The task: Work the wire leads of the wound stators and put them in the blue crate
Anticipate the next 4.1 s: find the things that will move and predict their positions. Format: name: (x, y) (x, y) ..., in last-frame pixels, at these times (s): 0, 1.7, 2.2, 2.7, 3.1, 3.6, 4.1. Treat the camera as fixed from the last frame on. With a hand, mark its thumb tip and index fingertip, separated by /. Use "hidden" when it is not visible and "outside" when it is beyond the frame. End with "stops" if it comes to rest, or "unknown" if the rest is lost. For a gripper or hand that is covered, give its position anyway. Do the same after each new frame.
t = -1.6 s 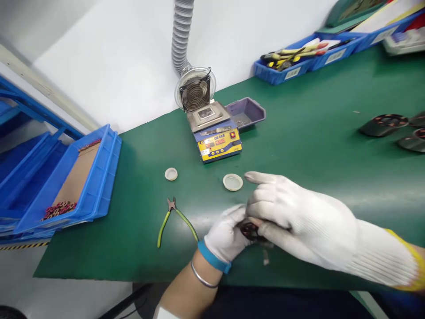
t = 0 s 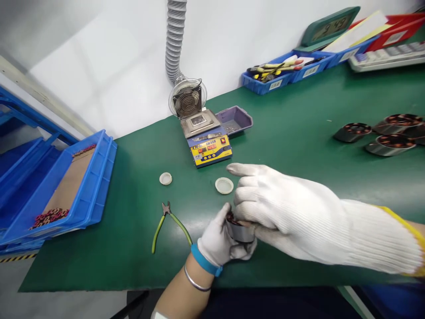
copper-wound stator: (240, 228) (241, 240) (238, 229) (229, 205) (245, 211) (241, 180) (241, 172)
left hand: (233, 200)/(244, 226) (228, 201)/(236, 218) (222, 198)/(245, 218) unknown
right hand: (243, 218)/(245, 228) (240, 220)/(243, 235) (240, 214)/(243, 226) (238, 217)/(233, 196) (243, 222)/(240, 194) (243, 185)/(233, 172) (237, 179)/(233, 164)

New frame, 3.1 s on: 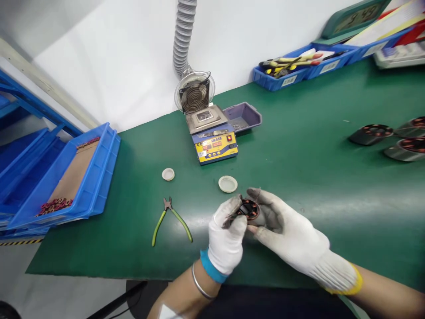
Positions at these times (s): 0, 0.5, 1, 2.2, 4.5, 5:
copper-wound stator: (250, 211) (246, 179) (247, 171) (199, 104) hidden hidden
left hand: (247, 212)/(242, 198) (194, 194)/(205, 191) (197, 189)/(204, 190) (230, 195)/(220, 187) unknown
right hand: (246, 221)/(244, 193) (248, 185)/(238, 171) (243, 178)/(239, 162) (195, 100)/(202, 102) unknown

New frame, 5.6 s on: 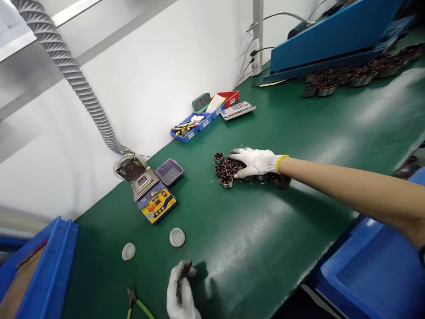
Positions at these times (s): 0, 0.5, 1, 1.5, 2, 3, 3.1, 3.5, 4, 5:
copper-wound stator: hidden hidden (264, 166) (269, 169) (243, 201) (172, 289) (172, 289) (162, 303) (166, 303) (174, 304)
copper-wound stator: (219, 159) (207, 177) (195, 196) stops
copper-wound stator: (226, 181) (199, 208) stops
copper-wound stator: (227, 164) (205, 187) stops
copper-wound stator: (221, 169) (209, 196) stops
copper-wound stator: (232, 170) (212, 209) stops
copper-wound stator: (236, 163) (221, 189) stops
copper-wound stator: (240, 168) (224, 201) stops
copper-wound stator: (248, 175) (226, 216) stops
copper-wound stator: (262, 177) (245, 220) stops
left hand: (180, 271)/(182, 265) (179, 276)/(182, 265) (182, 282)/(185, 271) (178, 285)/(180, 272) (175, 279)/(181, 269) (159, 263)/(175, 282) (160, 261)/(177, 283) (149, 268)/(159, 298) (146, 266)/(154, 300) (161, 275)/(179, 282)
right hand: (233, 176)/(227, 158) (201, 167)/(205, 159) (259, 161)/(264, 156) (255, 173)/(260, 164) unknown

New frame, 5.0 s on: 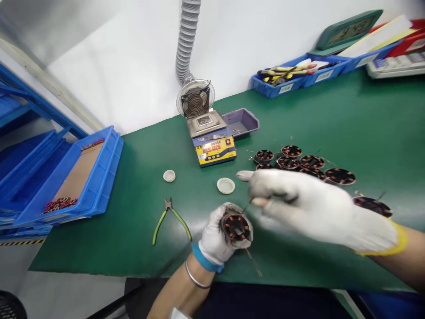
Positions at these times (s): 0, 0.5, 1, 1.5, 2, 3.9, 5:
copper-wound stator: (236, 228) (216, 210) (245, 240) (236, 223) (234, 226) (230, 221) (248, 200)
left hand: (223, 203)/(236, 216) (208, 197)/(216, 205) (233, 212)/(229, 217) (225, 203)/(234, 216) (222, 198)/(241, 218) (241, 218)/(222, 209) (212, 201)/(204, 188)
right hand: (257, 192)/(264, 201) (241, 216)/(235, 220) (243, 218)/(253, 235) (250, 222)/(259, 240) (252, 200)/(258, 209) (253, 185)/(266, 192) (241, 209)/(240, 194)

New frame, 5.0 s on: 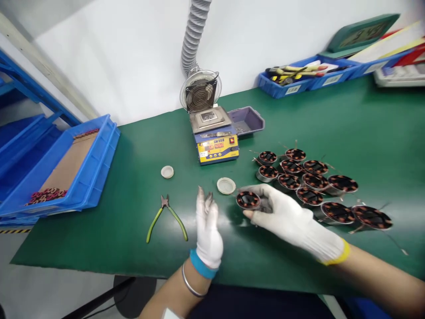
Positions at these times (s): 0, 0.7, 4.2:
copper-wound stator: (248, 201) (252, 174) hidden
left hand: (212, 201)/(204, 186) (208, 197)/(211, 194) (211, 198)/(222, 195)
right hand: (241, 210)/(240, 194) (243, 179)/(243, 167) outside

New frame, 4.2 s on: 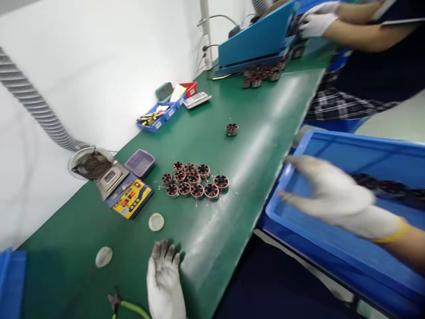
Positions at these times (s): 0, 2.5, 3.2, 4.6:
copper-wound stator: (221, 183) (177, 268) (168, 270) (161, 281)
left hand: (150, 254)/(156, 243) (148, 252)/(171, 254) (145, 271)/(156, 260) (137, 260)/(146, 273)

